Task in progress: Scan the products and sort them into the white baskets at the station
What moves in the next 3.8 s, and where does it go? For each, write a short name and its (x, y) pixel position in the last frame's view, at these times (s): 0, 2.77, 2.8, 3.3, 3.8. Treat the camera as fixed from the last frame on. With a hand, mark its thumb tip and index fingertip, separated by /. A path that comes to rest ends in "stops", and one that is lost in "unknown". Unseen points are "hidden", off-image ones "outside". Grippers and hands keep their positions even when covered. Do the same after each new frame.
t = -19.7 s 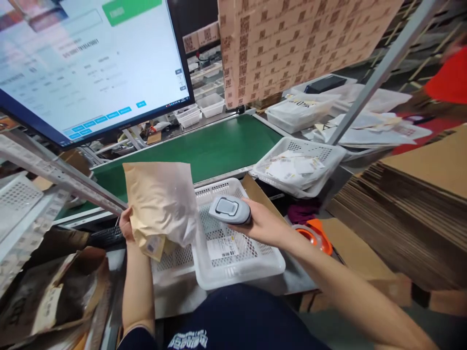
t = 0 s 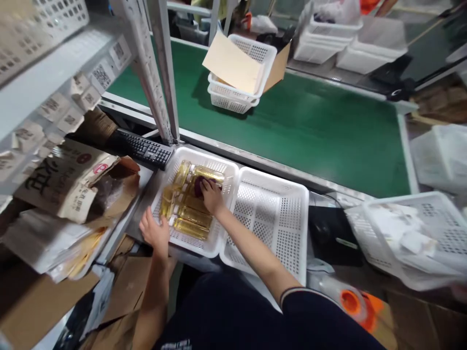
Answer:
gray handheld barcode scanner: (318, 271) (341, 285) (340, 284) (295, 275) (301, 292)
purple cloth: (202, 186) (365, 270) stops
small white paper label: hidden (254, 211) (259, 213) (265, 215) hidden
left hand: (161, 216)/(148, 207) (253, 222)/(240, 212) (257, 223)/(244, 213) (262, 226)/(254, 217) unknown
right hand: (206, 192)/(200, 181) (332, 292)/(331, 283) (329, 292)/(327, 283) (296, 291)/(293, 277) (305, 308)/(298, 292)

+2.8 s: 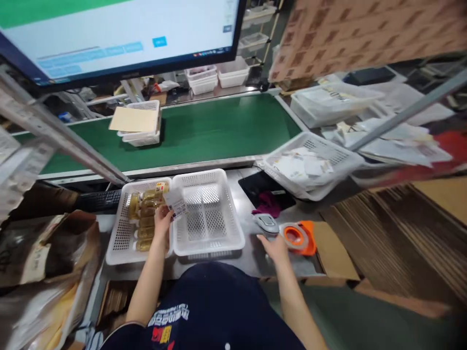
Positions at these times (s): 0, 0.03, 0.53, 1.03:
gray handheld barcode scanner: (266, 226) (263, 225) (219, 233) (223, 242)
small white paper label: (175, 202) (180, 202) (191, 202) hidden
left hand: (174, 209)/(169, 208) (177, 209)/(173, 208) (191, 211)/(186, 208) unknown
right hand: (258, 233)/(263, 229) (254, 235)/(257, 229) (218, 243)/(219, 235) (221, 250)/(223, 244)

